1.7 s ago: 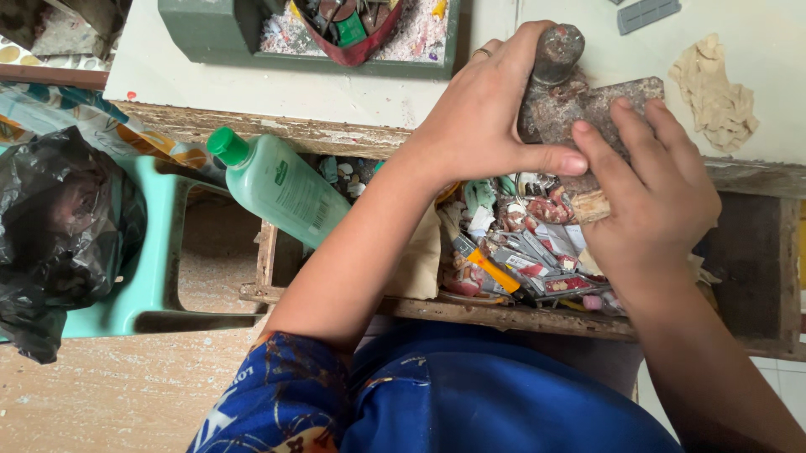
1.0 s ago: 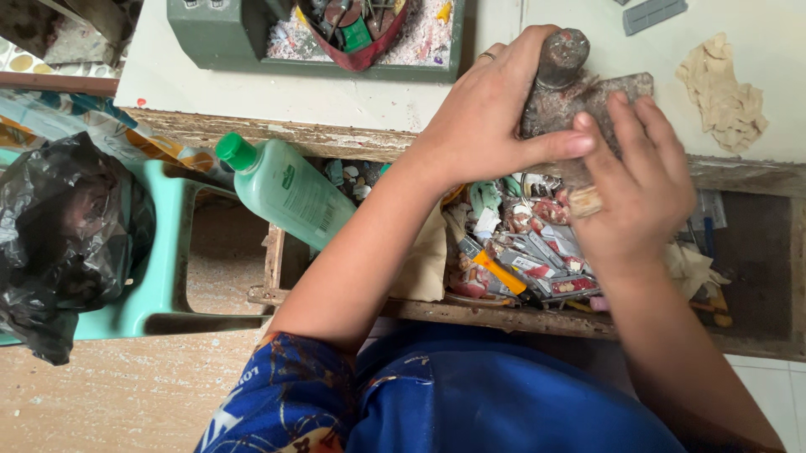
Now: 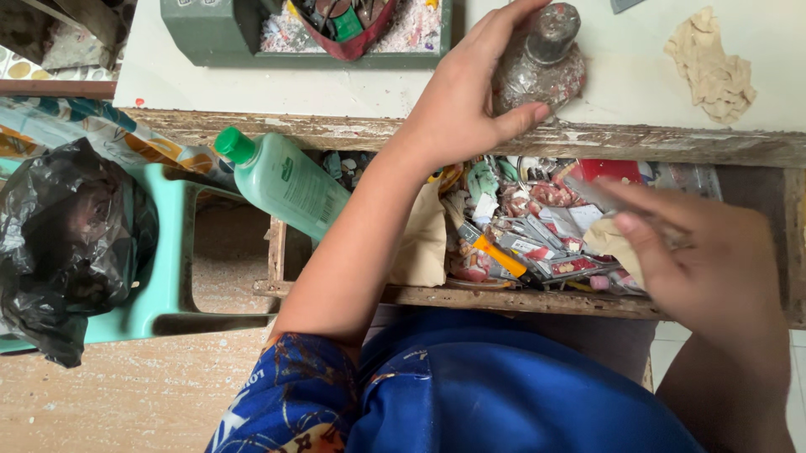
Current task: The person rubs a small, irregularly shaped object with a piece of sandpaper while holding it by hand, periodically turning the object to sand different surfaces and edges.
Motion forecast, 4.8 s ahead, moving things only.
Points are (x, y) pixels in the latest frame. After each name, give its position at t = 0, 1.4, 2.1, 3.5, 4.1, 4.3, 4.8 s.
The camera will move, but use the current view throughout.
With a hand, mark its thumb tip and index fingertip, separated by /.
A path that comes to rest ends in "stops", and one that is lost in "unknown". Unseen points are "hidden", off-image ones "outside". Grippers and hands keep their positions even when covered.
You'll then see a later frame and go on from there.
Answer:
small glass spirit lamp with dark cap: (542, 63) (563, 56) (568, 55) (571, 53) (576, 51) (556, 48) (556, 48)
flat rusty metal scraper: (617, 206) (533, 241) stops
small crumpled beige cloth: (710, 67) hidden hidden (578, 191) (677, 110) (599, 32) (536, 118)
left hand: (540, 112)/(530, 4) (451, 141)/(458, 79) (469, 127)/(512, 108) (525, 204)/(547, 204) (583, 100)/outside (571, 132)/outside (498, 144)/(507, 93)
right hand: (610, 228)/(597, 191) (578, 88)/outside (601, 39)/outside (608, 207)/(590, 196) (693, 155)/(692, 130) (634, 102)/(615, 66) (494, 205)/(491, 140)

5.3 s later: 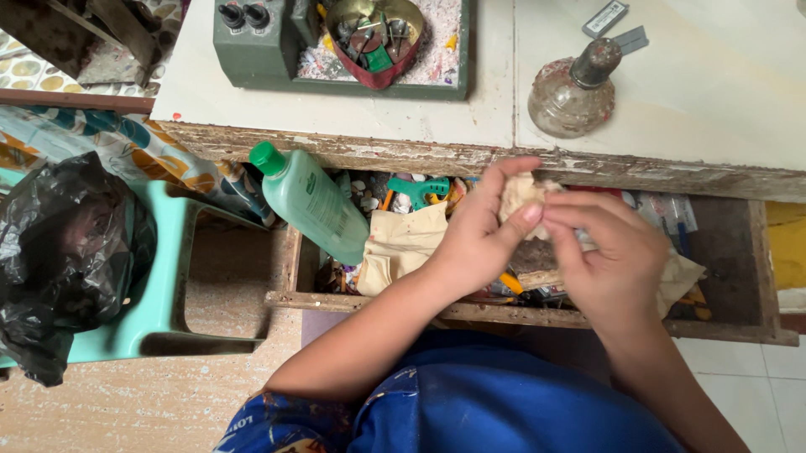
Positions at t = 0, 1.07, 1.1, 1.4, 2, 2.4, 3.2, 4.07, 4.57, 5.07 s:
small glass spirit lamp with dark cap: (574, 92) (578, 96) (580, 96) (587, 94) (580, 94) (567, 105) (562, 102) (553, 113) (541, 117) (531, 119)
flat rusty metal scraper: (535, 264) (535, 264) (535, 264) (535, 264) (535, 264) (535, 264) (537, 239) hidden hidden (598, 101)
small crumpled beige cloth: (526, 204) (557, 52) (564, 47) (565, 74) (568, 76) (556, 81) (574, 65) hidden hidden hidden
left hand: (531, 203)/(535, 186) (523, 115)/(531, 45) (534, 109)/(538, 46) (570, 98)/(548, 78) (575, 98)/(587, 36) (584, 104)/(595, 61) (536, 84)/(565, 53) (559, 63)/(572, 76) stops
right hand: (551, 218)/(552, 203) (593, 118)/(605, 91) (593, 117)/(605, 91) (594, 114)/(606, 91) (605, 119)/(614, 70) (596, 97)/(608, 81) (546, 279)/(526, 256) unknown

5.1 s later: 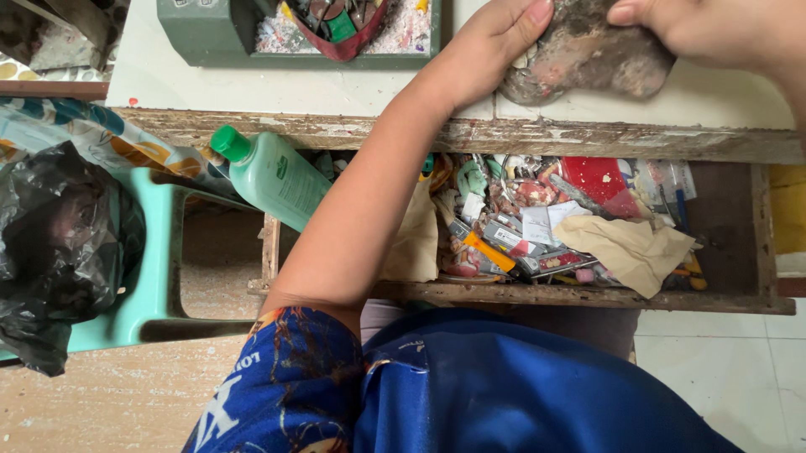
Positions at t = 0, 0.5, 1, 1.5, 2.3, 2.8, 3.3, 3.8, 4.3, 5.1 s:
small glass spirit lamp with dark cap: (519, 78) (520, 80) (546, 53) (553, 53) stops
flat rusty metal scraper: (594, 53) (593, 55) (645, 74) (651, 70) (649, 66) (619, 71) (636, 72) (650, 69) (640, 70) (642, 72)
small crumpled beige cloth: hidden hidden (598, 22) (562, 32) stops
left hand: (549, 9)/(571, 23) (548, 8)/(568, 20) (556, 15)/outside (540, 108)/outside (537, 107)/(549, 10) (536, 104)/(550, 10) (538, 107)/(547, 12) (536, 108)/(545, 10) (539, 88)/(546, 5) (541, 86)/(541, 9)
right hand: (614, 7)/(622, 19) (614, 12)/(645, 24) (655, 66)/(666, 39) (668, 53)/(683, 22) (665, 51)/(680, 24) (635, 55)/(646, 14) (644, 54)/(655, 22) (667, 49)/(684, 14) (657, 56)/(670, 23) (657, 50)/(672, 16)

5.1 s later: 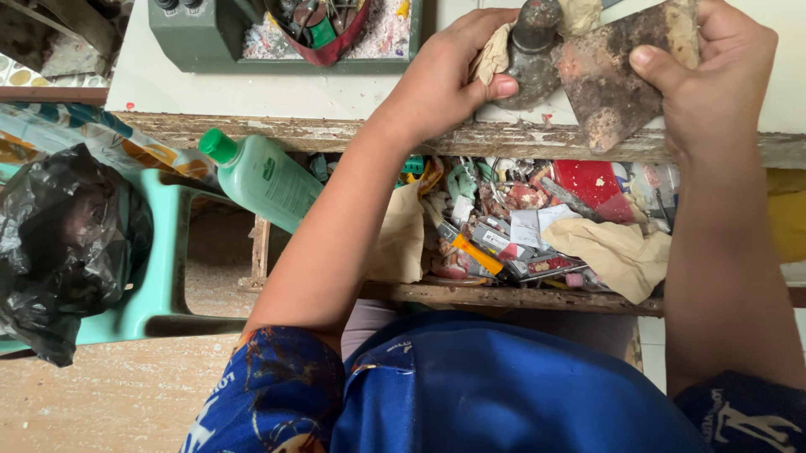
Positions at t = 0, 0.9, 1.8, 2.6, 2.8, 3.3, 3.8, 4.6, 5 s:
small glass spirit lamp with dark cap: (530, 58) (533, 52) (535, 48) (526, 52) (523, 59) (514, 59) (524, 50) (529, 59) (534, 44)
flat rusty metal scraper: (620, 72) (616, 70) (635, 53) (584, 87) (599, 95) (670, 87) (599, 79) (571, 106) (576, 101)
small crumpled beige cloth: (536, 35) (499, 58) (542, 23) (497, 37) (559, 29) outside outside stops
left hand: (518, 88)/(515, 10) (526, 92)/(509, 13) (515, 81)/(517, 0) (511, 59)/(517, 1) (508, 56)/(515, 4) outside (484, 29)/outside (530, 113)/(517, 8) (534, 96)/(512, 0)
right hand: (635, 49)/(648, 14) (630, 48)/(636, 10) (657, 29)/outside (602, 61)/(608, 21) (622, 74)/(639, 36) (682, 112)/(706, 105) (654, 86)/(593, 83) (572, 140)/(550, 100) (554, 142)/(538, 95)

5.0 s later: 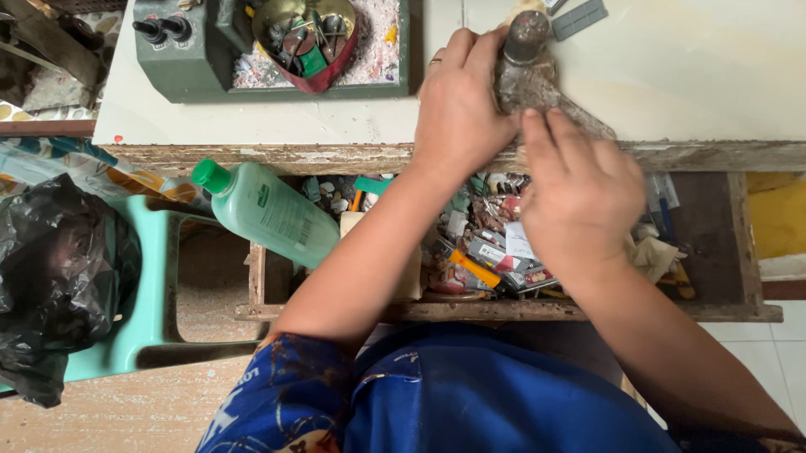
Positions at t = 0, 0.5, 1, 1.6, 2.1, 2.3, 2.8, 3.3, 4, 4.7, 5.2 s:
small glass spirit lamp with dark cap: (525, 65) (518, 66) (515, 61) (513, 54) (512, 61) (510, 60) (516, 60) (513, 63) (508, 63) (510, 65) (503, 62)
flat rusty metal scraper: (569, 118) (544, 116) (532, 96) (525, 100) (525, 103) (525, 104) (525, 107) (542, 110) (544, 92) (550, 104) (537, 90)
left hand: (527, 113)/(505, 27) (529, 104)/(485, 27) (522, 88)/(477, 36) (516, 76)/(470, 34) (532, 99)/(487, 36) (532, 101)/(493, 36) (525, 93)/(485, 37) (521, 108)/(495, 31) (518, 105)/(488, 28) (516, 114)/(494, 27) (515, 106)/(491, 27)
right hand: (550, 157)/(535, 114) (553, 157)/(534, 108) (548, 146)/(526, 97) (529, 129)/(518, 87) (578, 121)/(556, 79) (586, 129)/(558, 86) (543, 133)/(525, 98) (557, 148)/(533, 111) (566, 135)/(541, 94) (570, 125)/(539, 86) (564, 111)/(535, 80)

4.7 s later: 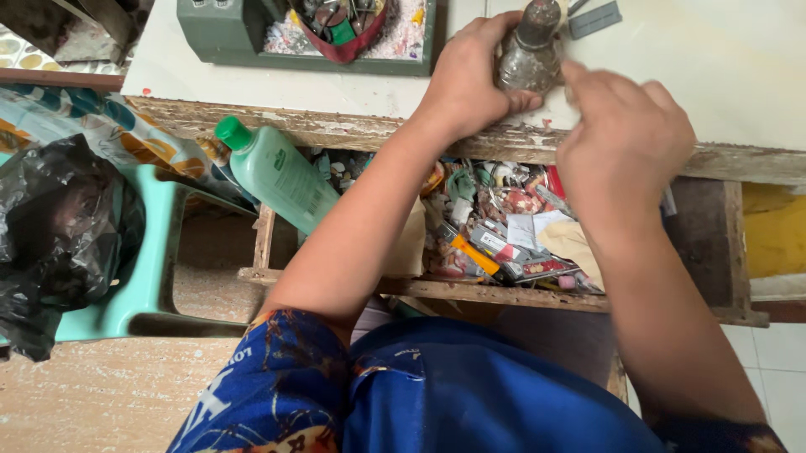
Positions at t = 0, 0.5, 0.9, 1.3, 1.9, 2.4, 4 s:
flat rusty metal scraper: (573, 86) (562, 73) (563, 117) (561, 90) (577, 108) (622, 107) (647, 101)
left hand: (533, 101)/(519, 13) (533, 94)/(515, 14) (530, 109)/(520, 10) (538, 105)/(517, 19) (537, 107)/(518, 24) (541, 104)/(524, 33) (534, 93)/(513, 28)
right hand: (590, 108)/(565, 67) (585, 94)/(561, 61) (587, 153)/(564, 114) (572, 126)/(560, 88) (584, 150)/(568, 104) (608, 157)/(594, 104) (625, 141)/(621, 98)

